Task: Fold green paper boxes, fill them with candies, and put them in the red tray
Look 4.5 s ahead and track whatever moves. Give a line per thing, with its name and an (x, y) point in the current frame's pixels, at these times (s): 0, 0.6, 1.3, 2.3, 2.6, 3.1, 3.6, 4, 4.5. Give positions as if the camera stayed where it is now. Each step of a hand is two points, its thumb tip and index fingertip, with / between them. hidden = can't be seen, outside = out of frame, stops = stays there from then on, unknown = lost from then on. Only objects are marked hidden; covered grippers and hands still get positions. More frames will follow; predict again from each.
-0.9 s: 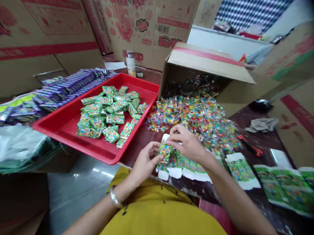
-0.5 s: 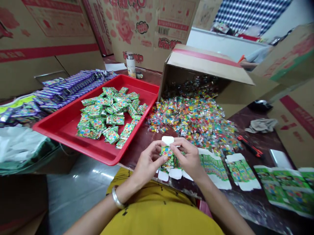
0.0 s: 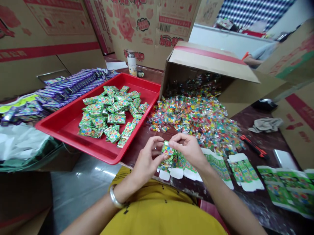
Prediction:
small green paper box: hidden hidden (166, 162) (170, 165) (169, 154) (176, 156) (176, 159) (173, 161) (162, 163)
left hand: (167, 156)/(163, 142) (162, 154)/(163, 142) (170, 172)/(169, 151) (176, 174)/(179, 165) (172, 154)/(171, 152) (176, 155)/(173, 143) (176, 155)/(170, 143) (173, 158)/(174, 143) (161, 154)/(154, 152)
right hand: (169, 144)/(172, 144) (176, 146)/(171, 145) (173, 150)/(174, 144) (174, 166)/(181, 163) (174, 154)/(174, 151) (180, 146)/(179, 144) (178, 150)/(181, 151) (178, 147)/(179, 152) (165, 135)/(166, 130)

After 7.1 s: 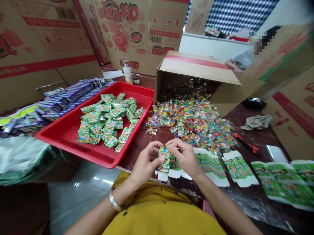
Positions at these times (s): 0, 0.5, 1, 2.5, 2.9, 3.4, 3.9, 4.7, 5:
small green paper box: hidden (162, 163) (163, 160) (169, 159) (165, 168) (163, 155) (164, 162) (162, 165) (161, 166)
left hand: (167, 160)/(165, 148) (143, 148)/(139, 129) (163, 169)/(160, 149) (169, 160)/(167, 160) (169, 172)/(173, 168) (163, 154)/(157, 144) (163, 158)/(164, 151) (161, 158)/(162, 146) (161, 161)/(161, 156)
right hand: (170, 147)/(169, 152) (166, 155)/(168, 148) (170, 161)/(172, 150) (176, 150)/(176, 152) (172, 175)/(177, 170) (169, 151)/(169, 145) (169, 150)/(167, 153) (164, 150)/(167, 153) (165, 150)/(164, 151)

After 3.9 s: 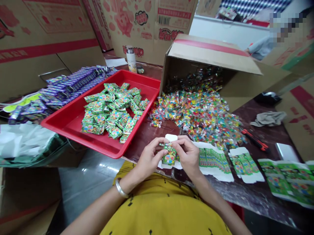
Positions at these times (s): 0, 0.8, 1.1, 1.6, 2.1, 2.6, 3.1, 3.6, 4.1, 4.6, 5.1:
small green paper box: (169, 155) (166, 157) (165, 159) (154, 168) (161, 145) (167, 143) (168, 150) (165, 151) (128, 141) (93, 132) (93, 132)
small green paper box: hidden hidden hidden (161, 160) (161, 160) (161, 160) (161, 160) (161, 160) (161, 160) (162, 155) (165, 155)
yellow candy in clear wrapper: hidden hidden hidden (153, 117) (168, 129) hidden hidden hidden hidden hidden hidden
left hand: (169, 151)/(169, 144) (167, 151)/(167, 138) (166, 154)/(166, 149) (147, 169)/(156, 160) (162, 151)/(162, 145) (168, 148)/(163, 133) (169, 149)/(161, 137) (165, 151)/(165, 137) (132, 125)/(125, 108) (162, 160)/(158, 145) (163, 153)/(165, 154)
right hand: (174, 143)/(173, 146) (170, 143)/(172, 146) (171, 143)/(169, 144) (156, 126)/(153, 126) (170, 124)/(173, 127) (172, 138)/(171, 130) (171, 140)/(175, 138) (170, 138)/(172, 144) (174, 140)/(175, 138) (165, 145)/(168, 137) (169, 143)/(169, 143)

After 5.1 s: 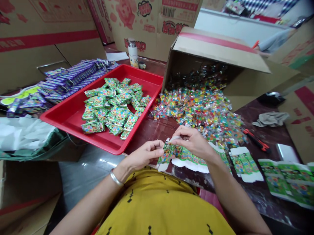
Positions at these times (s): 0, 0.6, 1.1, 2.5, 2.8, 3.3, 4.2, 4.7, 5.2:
small green paper box: (167, 153) (168, 150) (169, 143) (167, 155) (167, 159) (171, 158) (168, 159) (169, 140) (171, 145)
left hand: (166, 151)/(166, 152) (171, 152)/(175, 146) (168, 144)/(160, 130) (168, 151)/(170, 141) (168, 154)/(171, 147) (171, 159)/(170, 153) (171, 150)/(174, 151) (169, 147)/(172, 138) (169, 146)/(169, 139)
right hand: (172, 141)/(171, 141) (175, 149)/(179, 144) (174, 141)/(176, 132) (173, 146)/(171, 146) (172, 150)/(172, 150) (177, 149)/(175, 147) (177, 151)/(174, 150) (175, 147)/(174, 146) (205, 108)/(202, 108)

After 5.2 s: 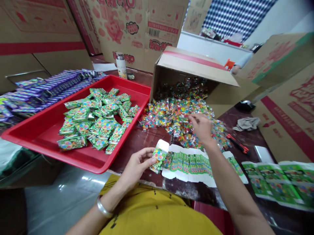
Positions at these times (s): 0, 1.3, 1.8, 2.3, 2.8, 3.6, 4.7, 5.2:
small green paper box: (158, 157) (158, 159) (155, 162) hidden hidden hidden hidden hidden
small green paper box: hidden hidden hidden (167, 161) (167, 161) (156, 158) (158, 165) (156, 166)
left hand: (157, 158)/(158, 151) (158, 157)/(152, 147) (155, 161)/(157, 148) (131, 135)/(118, 112) (166, 170)/(163, 148) (154, 170)/(157, 159) (157, 165)/(163, 155) (157, 169)/(166, 159)
right hand: (190, 118)/(188, 117) (160, 149)/(164, 148) (159, 150)/(161, 155) (175, 150)/(175, 148) (166, 160)/(169, 151) (158, 158)/(161, 143) (167, 156)/(167, 141) (166, 169)/(162, 154)

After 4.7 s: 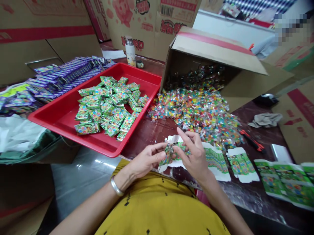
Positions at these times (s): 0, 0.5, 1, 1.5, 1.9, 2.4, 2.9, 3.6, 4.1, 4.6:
small green paper box: (168, 154) (166, 155) (170, 161) (171, 145) (168, 152) (167, 154) (165, 151) (169, 149) (175, 148) (171, 145)
candy in clear wrapper: hidden hidden hidden hidden hidden hidden hidden (201, 120) (183, 131) hidden
left hand: (168, 154)/(173, 145) (168, 157)/(176, 150) (172, 161)/(177, 160) (170, 147)/(167, 133) (168, 149)/(163, 137) (166, 152)/(167, 137) (164, 149)/(159, 144) (169, 152)/(169, 145) (175, 150)/(172, 146) (172, 149)/(169, 144)
right hand: (178, 146)/(178, 131) (176, 158)/(172, 144) (177, 164)/(176, 163) (175, 142)/(177, 134) (173, 141)/(176, 140) (171, 141)/(173, 145) (194, 132)/(195, 133) (199, 120)/(200, 116) (188, 134)/(189, 133) (181, 139)/(178, 137)

